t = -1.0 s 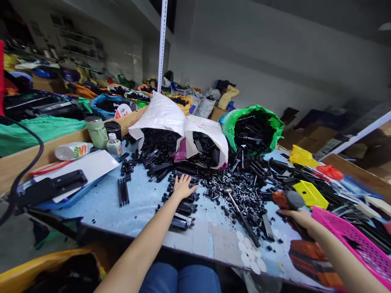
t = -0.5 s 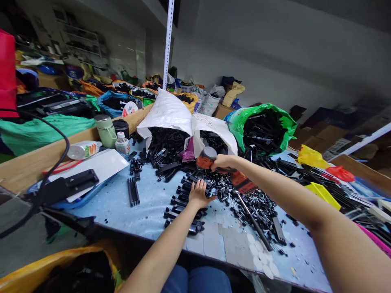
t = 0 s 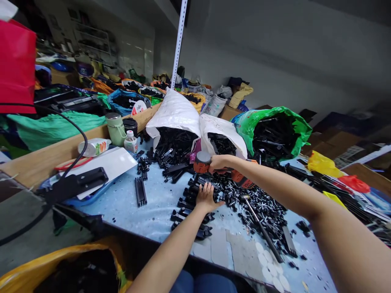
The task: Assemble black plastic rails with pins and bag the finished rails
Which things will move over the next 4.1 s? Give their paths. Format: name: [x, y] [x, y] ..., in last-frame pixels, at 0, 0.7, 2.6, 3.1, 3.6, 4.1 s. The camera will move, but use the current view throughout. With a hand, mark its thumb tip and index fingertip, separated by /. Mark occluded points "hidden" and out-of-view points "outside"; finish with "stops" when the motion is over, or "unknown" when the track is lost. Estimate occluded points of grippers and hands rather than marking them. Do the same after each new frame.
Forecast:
orange cordless drill: [229, 178] [218, 184] [253, 185] [249, 191] [250, 200] [249, 213]
left hand: [224, 200]/[212, 185] [220, 224]/[206, 201] [205, 241]/[202, 211] [206, 239]/[202, 211] [205, 238]/[201, 211] [205, 235]/[202, 210]

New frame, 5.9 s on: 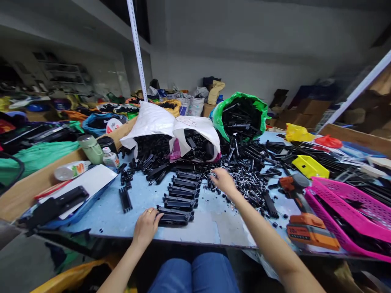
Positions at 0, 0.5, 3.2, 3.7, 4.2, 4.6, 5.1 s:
black plastic channel rail: [125, 199] [125, 199] [128, 196] [194, 189] [198, 190] [196, 186] [207, 222]
short black plastic link: hidden hidden hidden hidden hidden [164, 179] [171, 203]
left hand: [161, 213]/[160, 216] [160, 221]/[166, 226] [139, 203]/[133, 195] [192, 181]/[191, 177] [150, 157]/[151, 158] [166, 182]/[166, 178] [174, 203]/[174, 201]
right hand: [215, 177]/[214, 173] [182, 190]/[182, 178] unknown

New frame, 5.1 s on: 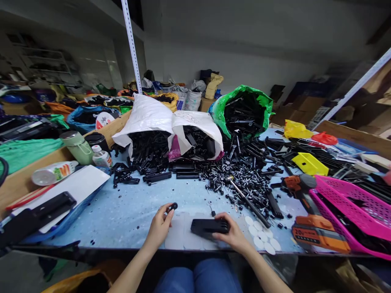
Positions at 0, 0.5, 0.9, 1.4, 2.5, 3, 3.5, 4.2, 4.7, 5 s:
black plastic channel rail: [210, 226] [206, 215] [208, 219] [205, 220] [194, 224] [190, 226] [188, 224] [188, 223] [196, 222] [196, 222]
short black plastic link: [171, 208] [174, 222] [181, 222] [193, 214] hidden hidden hidden hidden [190, 233] [190, 233]
long black plastic arm: hidden hidden hidden hidden [237, 144] [224, 186] [217, 242] [219, 230] stops
left hand: [174, 209]/[174, 205] [177, 222]/[176, 215] [184, 221]/[185, 212] [193, 219]/[195, 206] [198, 224]/[203, 218] [199, 229]/[205, 222] [203, 225]/[206, 219] [210, 238]/[206, 220] [154, 189]/[156, 189] [178, 210]/[179, 216]
right hand: [213, 235]/[214, 221] [214, 212]/[205, 206] [199, 207]/[201, 198] [197, 221]/[192, 204] [233, 155]/[227, 156] [225, 191]/[221, 190] [216, 244]/[218, 239] [211, 235]/[215, 229] [209, 192]/[208, 190] [207, 188]/[204, 190]

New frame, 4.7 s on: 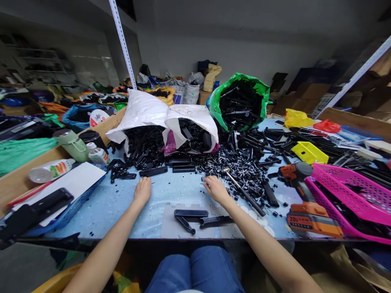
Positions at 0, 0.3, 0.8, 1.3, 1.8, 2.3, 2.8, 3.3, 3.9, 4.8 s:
black plastic channel rail: [191, 213] [191, 213] [191, 213] [193, 214] [192, 215] [192, 214] [192, 217] [194, 259] [178, 189] [178, 183]
left hand: [149, 183]/[152, 184] [173, 203]/[174, 208] [179, 204]/[176, 209] [181, 209]/[178, 213] [207, 231]/[203, 213] [207, 232]/[203, 216] [204, 228]/[203, 212] [182, 250]/[190, 260] [191, 192]/[184, 184] [160, 184]/[164, 177]
right hand: [204, 185]/[203, 183] [203, 181]/[200, 183] [208, 204]/[207, 207] [208, 211]/[204, 212] [209, 227]/[205, 209] [211, 229]/[203, 215] [211, 228]/[207, 212] [225, 269]/[223, 271] [203, 178]/[208, 175] [209, 160]/[209, 153]

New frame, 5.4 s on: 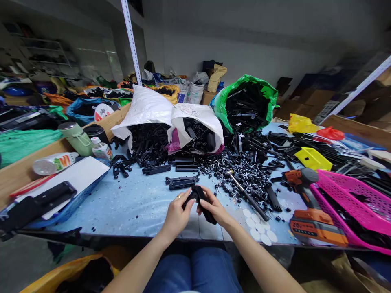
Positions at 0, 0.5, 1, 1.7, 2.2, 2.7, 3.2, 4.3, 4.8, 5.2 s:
black plastic channel rail: [205, 207] [208, 200] [208, 195] [199, 199] [196, 213] [191, 214] [188, 213] [189, 212] [187, 214] [186, 216]
short black plastic link: [189, 200] [196, 199] [197, 192] hidden hidden hidden hidden hidden hidden hidden
long black plastic arm: hidden hidden hidden hidden hidden hidden [237, 175] [222, 224] [215, 226] [214, 223]
left hand: [193, 199]/[194, 189] [196, 204]/[200, 193] [198, 196]/[202, 184] [192, 191]/[194, 182] [192, 206]/[204, 208] [184, 211]/[195, 206] [203, 208]/[202, 198] [207, 221]/[204, 211] [209, 236]/[204, 210] [208, 231]/[203, 216]
right hand: [200, 202]/[195, 185] [204, 206]/[199, 189] [203, 199]/[200, 182] [196, 194]/[194, 179] [262, 162]/[264, 160] [264, 158]/[271, 161] [230, 183]/[226, 179] [212, 227]/[216, 224] [213, 229]/[216, 225] [213, 225]/[216, 221]

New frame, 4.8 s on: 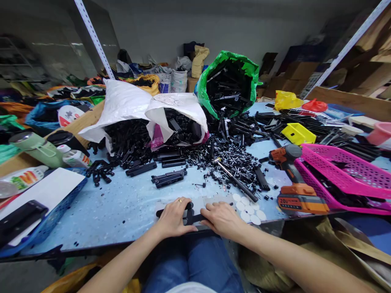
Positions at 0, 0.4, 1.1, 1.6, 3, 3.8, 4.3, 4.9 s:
black plastic channel rail: [175, 211] [175, 212] [187, 206] [186, 206] [175, 215] [181, 220] [181, 252] [174, 200]
long black plastic arm: [205, 216] [204, 214] [215, 209] [213, 211] [201, 216] [210, 209] [206, 249] hidden
left hand: [198, 229]/[191, 204] [197, 224]/[191, 210] [185, 179]/[186, 175] [168, 207]/[171, 201] [175, 207]/[169, 216] [178, 210]/[171, 219] [165, 247]/[166, 243] [183, 207]/[184, 193]
right hand: [201, 222]/[205, 217] [201, 217]/[205, 213] [218, 181]/[217, 182] [202, 201]/[201, 204] [193, 217]/[206, 217] [183, 229]/[186, 212] [205, 247]/[213, 232] [233, 170]/[235, 167]

